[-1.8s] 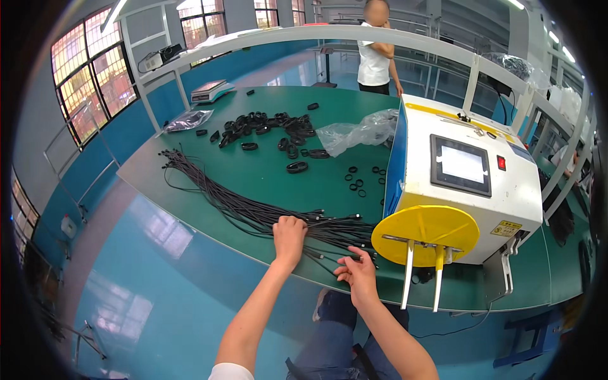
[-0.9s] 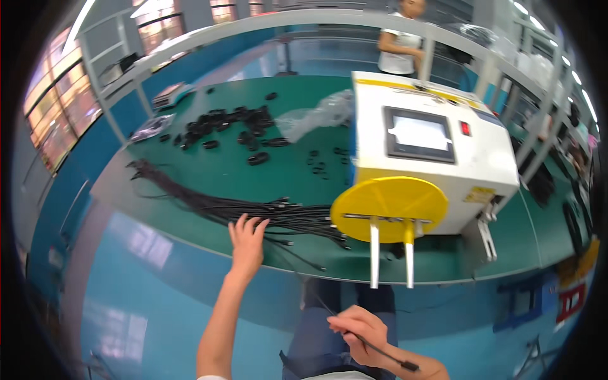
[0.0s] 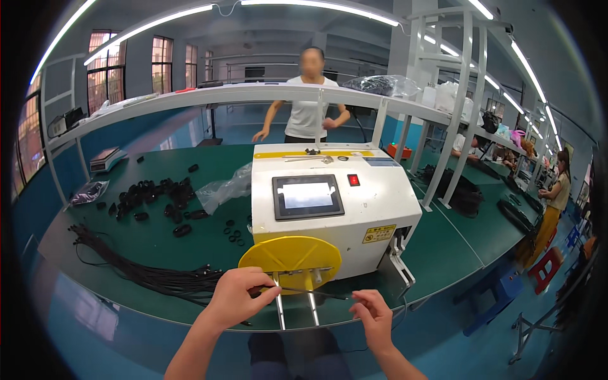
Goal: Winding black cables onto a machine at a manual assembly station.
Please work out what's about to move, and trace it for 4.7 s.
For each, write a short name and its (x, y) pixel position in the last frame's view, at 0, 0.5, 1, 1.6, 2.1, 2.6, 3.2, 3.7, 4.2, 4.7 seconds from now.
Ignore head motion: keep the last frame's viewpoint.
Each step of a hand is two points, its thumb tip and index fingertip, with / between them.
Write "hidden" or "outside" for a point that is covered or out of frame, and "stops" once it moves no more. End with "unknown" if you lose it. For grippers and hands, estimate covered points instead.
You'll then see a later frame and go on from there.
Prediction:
black cable: (295, 291) (296, 285) (295, 280) (301, 274) (296, 267) (290, 263) (271, 275) (257, 280) (244, 296) (219, 298)
left hand: (276, 292)/(271, 290) (283, 287)/(278, 285) (287, 283)/(285, 280) (288, 275)/(286, 272) (284, 269)/(282, 267) (276, 266)/(275, 262) (242, 285)/(241, 284) (236, 289)/(234, 288) (224, 303)/(223, 308) (197, 305)/(197, 310)
right hand: (357, 306)/(354, 295) (332, 302)/(328, 294) (327, 302)/(324, 295) (320, 291)/(322, 288) (319, 283)/(321, 279) (317, 278)/(318, 275) (320, 278)/(320, 274) (331, 288)/(329, 283) (319, 320)/(317, 317) (323, 326)/(320, 322)

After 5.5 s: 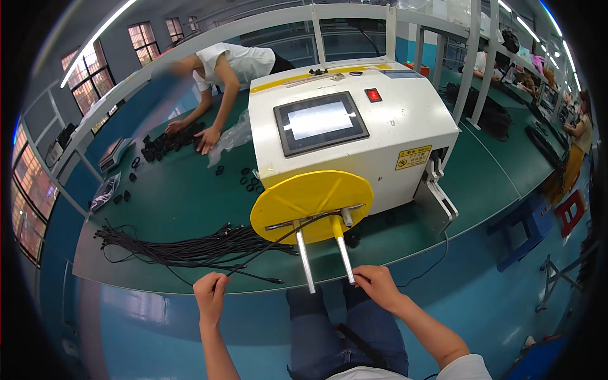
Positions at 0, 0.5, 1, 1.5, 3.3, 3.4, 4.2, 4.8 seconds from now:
black cable: (249, 260) (248, 262) (296, 265) (324, 256) (318, 266) (317, 265) (318, 259) (317, 257)
left hand: (224, 275)/(227, 281) (225, 277)/(225, 280) (270, 276)/(271, 265) (312, 287)/(319, 271) (313, 294)/(307, 277) (312, 292)/(300, 273) (304, 271)/(310, 257) (315, 280)/(314, 270)
right hand: (353, 276)/(350, 273) (352, 276)/(348, 272) (352, 277)/(348, 275) (355, 278)/(351, 274) (337, 282)/(319, 267) (338, 282)/(320, 266) (334, 279)/(323, 260) (337, 284)/(326, 262)

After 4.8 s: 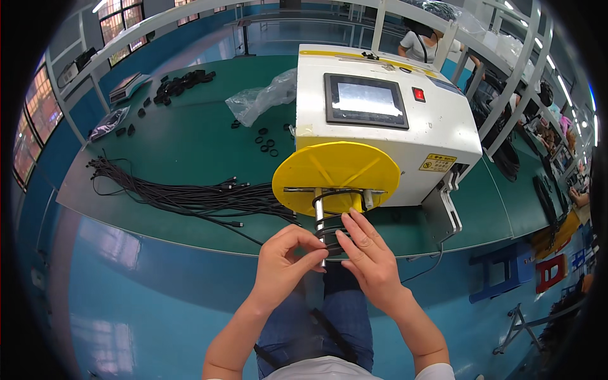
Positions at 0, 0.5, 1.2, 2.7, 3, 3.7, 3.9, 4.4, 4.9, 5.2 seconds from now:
black cable: (331, 231) (340, 233) (339, 232) (347, 235) (342, 235) (340, 236) (341, 236) (341, 241) (335, 304) (325, 300)
left hand: (322, 254)/(324, 243) (322, 254)/(325, 244) (317, 253)/(320, 245) (334, 229)/(342, 200) (329, 231)/(338, 202) (326, 237)/(337, 202) (326, 241)/(337, 205) (330, 239)/(342, 211) (333, 299)/(341, 284) (342, 307)/(342, 297)
right hand: (341, 263)/(340, 237) (369, 261)/(368, 239) (363, 260)/(368, 251) (365, 213)/(365, 208) (346, 212)/(347, 211) (342, 222)/(341, 216) (341, 233)/(338, 223) (340, 252)/(338, 237) (359, 274)/(354, 262) (356, 289)/(347, 277)

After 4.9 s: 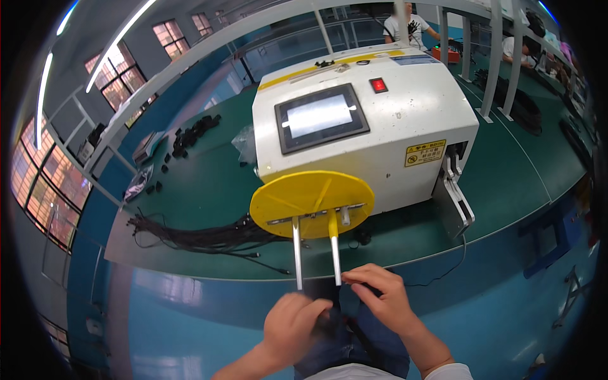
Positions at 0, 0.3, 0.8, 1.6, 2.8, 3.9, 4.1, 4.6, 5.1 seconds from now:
black cable: (325, 320) (323, 315) (324, 320) (326, 309) (336, 290) (338, 293) (343, 289) (347, 293) (346, 294)
left hand: (326, 315)/(327, 301) (340, 322)/(342, 311) (347, 330)/(350, 317) (340, 314)/(345, 306) (343, 296)/(329, 282) (344, 297)/(331, 278) (342, 297)/(334, 279) (341, 299)/(342, 290) (346, 298)/(342, 292)
right hand: (355, 288)/(346, 277) (351, 304)/(339, 293) (331, 317)/(325, 304) (334, 297)/(325, 288) (342, 298)/(348, 289) (343, 292)/(350, 286) (344, 293)/(353, 281) (351, 292)/(354, 290) (348, 288)/(350, 279)

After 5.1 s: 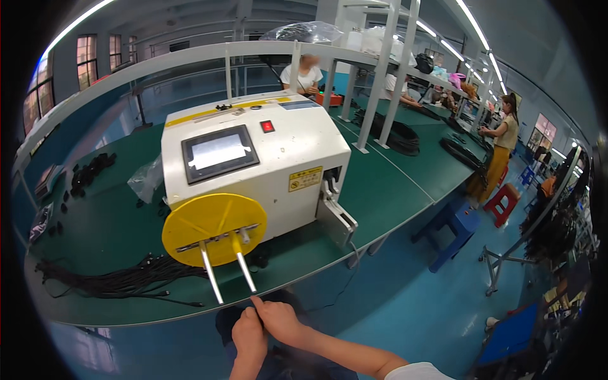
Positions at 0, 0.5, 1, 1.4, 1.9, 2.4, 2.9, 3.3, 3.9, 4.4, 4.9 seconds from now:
black cable: (262, 316) (261, 316) (260, 315) (263, 318) (251, 321) (257, 311) (266, 312) (261, 319) (259, 327) (265, 331) (264, 329)
small black band: (286, 243) (286, 243) (286, 243) (286, 243) (304, 240) (290, 255) (272, 301) hidden hidden hidden hidden
left hand: (263, 322)/(257, 317) (267, 326)/(261, 321) (269, 313)/(275, 307) (277, 323)/(282, 313) (259, 315)/(263, 312) (259, 302)/(266, 302) (283, 312)/(278, 315) (281, 319)/(276, 311) (281, 333)/(276, 328) (282, 339)/(272, 335) (274, 335)/(264, 330)
right hand: (262, 312)/(260, 303) (269, 319)/(260, 300) (284, 304)/(278, 296) (276, 308)/(272, 305) (302, 244)/(303, 240) (295, 257)/(298, 255) (284, 300)/(279, 295) (276, 312)/(271, 312) (275, 312)/(271, 311) (275, 312)/(268, 309) (267, 326)/(271, 329)

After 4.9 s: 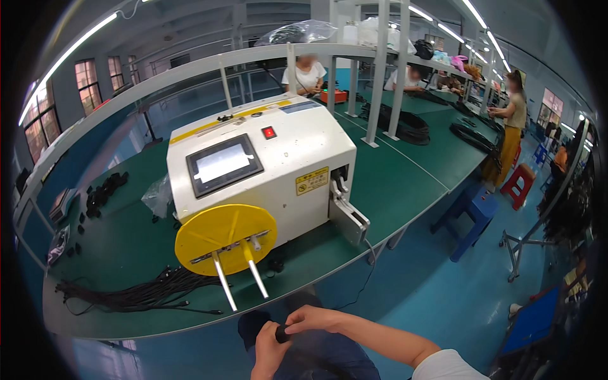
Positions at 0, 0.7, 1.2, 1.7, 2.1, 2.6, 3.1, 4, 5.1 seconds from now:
black cable: (282, 333) (280, 338) (275, 337) (270, 329) (291, 329) (292, 321) (293, 317) (287, 314) (288, 342)
left hand: (292, 338)/(283, 334) (290, 342)/(284, 338) (288, 344)/(285, 336) (278, 333)/(270, 319) (287, 333)/(280, 325) (295, 343)/(293, 315) (272, 325)/(293, 325) (290, 325)/(289, 318) (289, 340)/(285, 332)
right hand: (284, 330)/(289, 332) (286, 332)/(284, 337) (286, 336)/(279, 333) (274, 347)/(265, 336) (284, 339)/(286, 326) (297, 324)/(296, 319) (299, 311)/(291, 304) (295, 316)/(286, 297) (305, 348)/(302, 345)

